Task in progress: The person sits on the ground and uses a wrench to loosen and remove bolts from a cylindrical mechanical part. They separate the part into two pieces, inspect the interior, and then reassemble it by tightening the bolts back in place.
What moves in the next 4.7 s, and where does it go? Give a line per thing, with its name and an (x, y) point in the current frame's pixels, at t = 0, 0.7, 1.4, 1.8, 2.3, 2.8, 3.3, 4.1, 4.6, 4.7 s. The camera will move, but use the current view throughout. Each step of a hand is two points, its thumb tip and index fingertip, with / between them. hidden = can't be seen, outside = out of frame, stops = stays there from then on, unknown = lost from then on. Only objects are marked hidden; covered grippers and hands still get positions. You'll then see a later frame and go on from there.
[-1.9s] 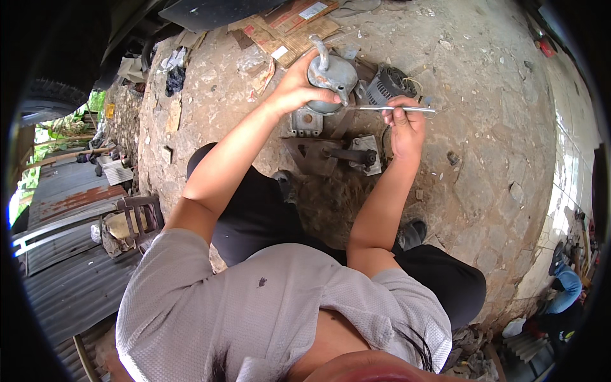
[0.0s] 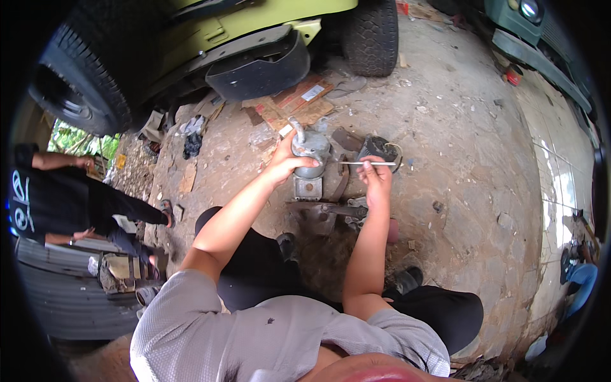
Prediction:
metal cylindrical reservoir with pipes: (310, 154) (202, 148) (223, 166) (257, 193) (282, 201) (297, 196) (304, 185) (294, 193) (277, 190) (278, 192)
thin metal rod tool: (367, 163) (380, 184) (350, 203) (342, 217) (337, 232) stops
reddish piece of sandpaper: (392, 231) (392, 231) (392, 231) (392, 231) (392, 231) (389, 225) (389, 226) (325, 190) (292, 200) (295, 202)
left hand: (315, 164)/(309, 130) (174, 145)/(203, 127) (205, 153)/(222, 143) (253, 177)/(264, 174) (287, 191)/(296, 189) (303, 185)/(308, 179) (311, 179)/(303, 162) (293, 181)/(303, 177) (276, 193)/(268, 162) (275, 194)/(270, 164)
right hand: (365, 162)/(363, 160) (383, 173)/(382, 171) (360, 196)/(359, 192) (363, 218)/(368, 206) (371, 233)/(371, 230) (386, 234)/(403, 228) (387, 234)/(400, 232) (331, 188)/(333, 166) (292, 199)/(298, 178) (293, 197)/(301, 178)

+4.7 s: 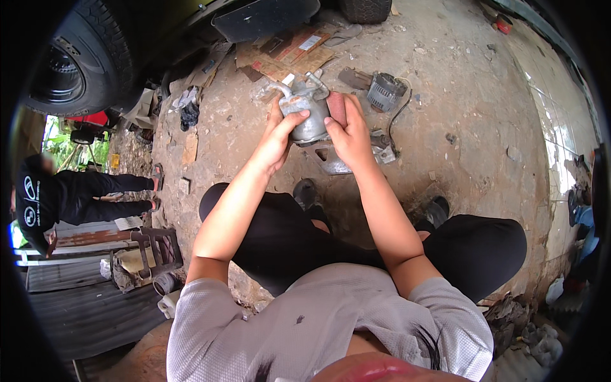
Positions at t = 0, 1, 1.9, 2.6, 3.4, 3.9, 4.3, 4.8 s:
metal cylindrical reservoir with pipes: (305, 116) (320, 114) (305, 106) (307, 111) (321, 108) (318, 114) (321, 114) (315, 114)
reddish piece of sandpaper: (336, 108) (341, 93) (319, 107) (325, 110) (342, 94) (342, 103) stops
left hand: (307, 111)/(291, 94) (308, 100)/(319, 97) (307, 94)/(270, 92) (317, 106)/(273, 94) (337, 115)/(284, 80) (331, 123)/(285, 82) stops
right hand: (325, 115)/(330, 95) (346, 102)/(340, 98) (331, 112)/(329, 95) (330, 113)/(331, 97) (348, 101)/(345, 89) (349, 108)/(343, 89) (347, 108)/(342, 90) (342, 110)/(339, 94)

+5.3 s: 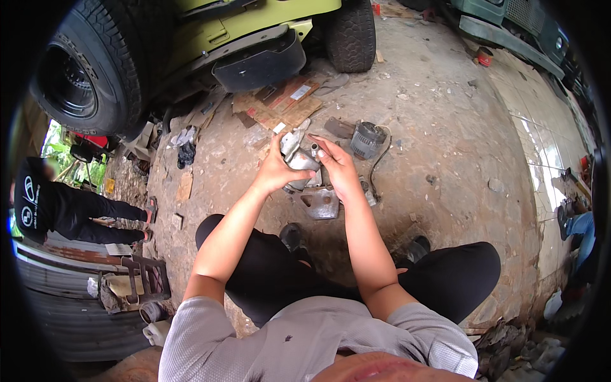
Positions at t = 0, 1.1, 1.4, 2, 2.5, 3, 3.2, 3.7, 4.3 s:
metal cylindrical reservoir with pipes: (302, 162) (244, 126) (240, 113) (239, 126) (260, 128) (268, 131) (270, 137) (255, 134) (252, 131)
reddish piece of sandpaper: (322, 153) (286, 131) (283, 127) (275, 138) (292, 140) (297, 141) (294, 150) (287, 144) (282, 146)
left hand: (313, 174)/(285, 132) (259, 137)/(228, 119) (268, 128)/(246, 103) (260, 137)/(246, 119) (282, 140)/(258, 125) (287, 143)/(265, 128) (285, 151)/(262, 130) (275, 146)/(253, 128) (269, 139)/(253, 125)
right hand: (319, 152)/(314, 137) (280, 129)/(283, 112) (278, 126)/(277, 111) (283, 151)/(277, 139) (293, 155)/(286, 142) (297, 156)/(290, 147) (299, 159)/(291, 148) (288, 160)/(279, 147) (291, 156)/(282, 146)

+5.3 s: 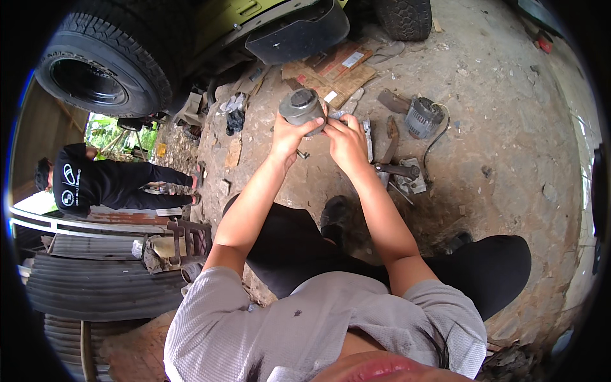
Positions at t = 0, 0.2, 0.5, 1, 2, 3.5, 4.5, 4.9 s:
metal cylindrical reservoir with pipes: (303, 110) (298, 108) (294, 104) (290, 107) (301, 111) (306, 110) (304, 108) (289, 106)

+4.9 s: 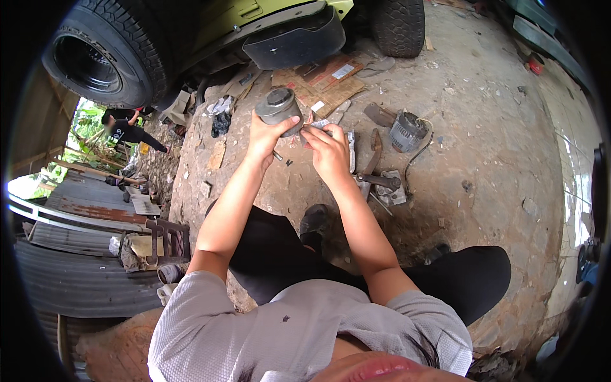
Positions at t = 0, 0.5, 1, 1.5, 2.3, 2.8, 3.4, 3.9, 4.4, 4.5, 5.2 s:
metal cylindrical reservoir with pipes: (280, 111) (295, 121) (282, 115) (295, 117) (273, 108) (286, 115) (288, 117) (289, 121) (286, 117) (294, 120) (287, 121)
left hand: (303, 123)/(286, 103) (309, 138)/(287, 111) (302, 131)/(282, 106) (310, 136)/(285, 107) (292, 121)/(272, 102) (305, 132)/(279, 107) (302, 128)/(289, 111) (302, 132)/(289, 111) (305, 130)/(285, 108) (307, 134)/(287, 112) (300, 134)/(282, 110)

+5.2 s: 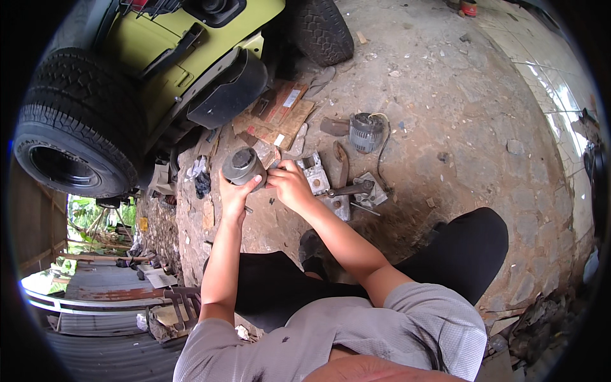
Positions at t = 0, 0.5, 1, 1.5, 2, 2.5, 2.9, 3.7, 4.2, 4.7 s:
metal cylindrical reservoir with pipes: (244, 168) (244, 166) (238, 164) (252, 165) (240, 162) (254, 157) (233, 163) (214, 194) (236, 179) (232, 167)
reddish piece of sandpaper: (275, 165) (275, 166) (270, 166) (279, 164) (274, 162) (283, 162) (269, 165) (252, 186) (267, 178) (275, 168)
left hand: (259, 176)/(238, 160) (262, 174)/(239, 160) (257, 173)/(237, 159) (265, 175)/(242, 158) (256, 167)/(238, 156) (267, 166)/(241, 154) (248, 174)/(223, 162) (231, 203)/(208, 187) (251, 192)/(221, 177) (249, 174)/(224, 166)
right hand: (275, 185)/(266, 179) (277, 182)/(269, 178) (275, 183)/(266, 176) (278, 181)/(272, 178) (275, 178)/(269, 172) (282, 174)/(275, 168) (275, 180)/(261, 175) (263, 203)/(248, 199) (270, 191)/(259, 188) (289, 173)/(274, 170)

